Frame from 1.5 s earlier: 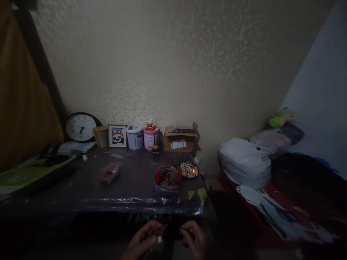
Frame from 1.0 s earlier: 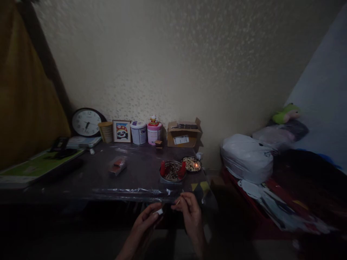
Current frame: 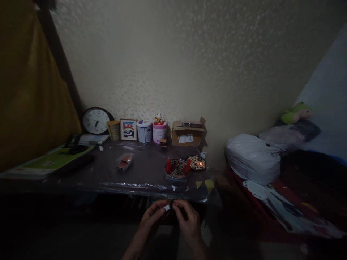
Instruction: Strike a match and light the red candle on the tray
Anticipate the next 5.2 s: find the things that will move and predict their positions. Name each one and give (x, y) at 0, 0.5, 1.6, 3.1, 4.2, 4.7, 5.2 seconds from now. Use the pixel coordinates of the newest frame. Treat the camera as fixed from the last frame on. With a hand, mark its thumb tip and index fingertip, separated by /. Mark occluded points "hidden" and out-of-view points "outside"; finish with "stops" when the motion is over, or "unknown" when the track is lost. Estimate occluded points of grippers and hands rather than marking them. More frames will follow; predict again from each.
small matchbox: (167, 207) (167, 207) (163, 202) (163, 201) (154, 201) stops
wooden matchstick: (173, 204) (173, 203) (178, 193) (171, 197) (186, 184) (185, 182) (180, 174)
left hand: (164, 208)/(166, 203) (163, 209)/(165, 205) (158, 204)/(160, 203) (157, 205)/(160, 205) (151, 200)/(154, 200) (150, 201)/(154, 201) unknown
right hand: (176, 206)/(173, 206) (177, 206)/(175, 205) (184, 197)/(180, 195) (178, 202)/(174, 200) (194, 187)/(190, 189) (190, 184)/(188, 184) (185, 175)/(183, 175)

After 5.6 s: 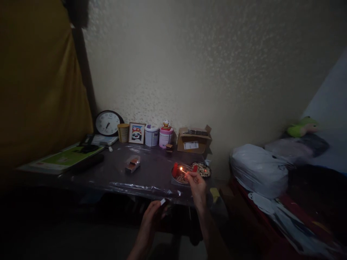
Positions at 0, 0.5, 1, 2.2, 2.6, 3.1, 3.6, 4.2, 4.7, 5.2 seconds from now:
wooden matchstick: (183, 171) (183, 164) (180, 163) (179, 163) (179, 163) (198, 159) (202, 165) (206, 170) (206, 169) hidden
right hand: (188, 175)/(188, 174) (187, 167)/(187, 167) (184, 166)/(183, 166) (183, 165)/(182, 166) (183, 165)/(182, 166) (200, 162)/(197, 166) unknown

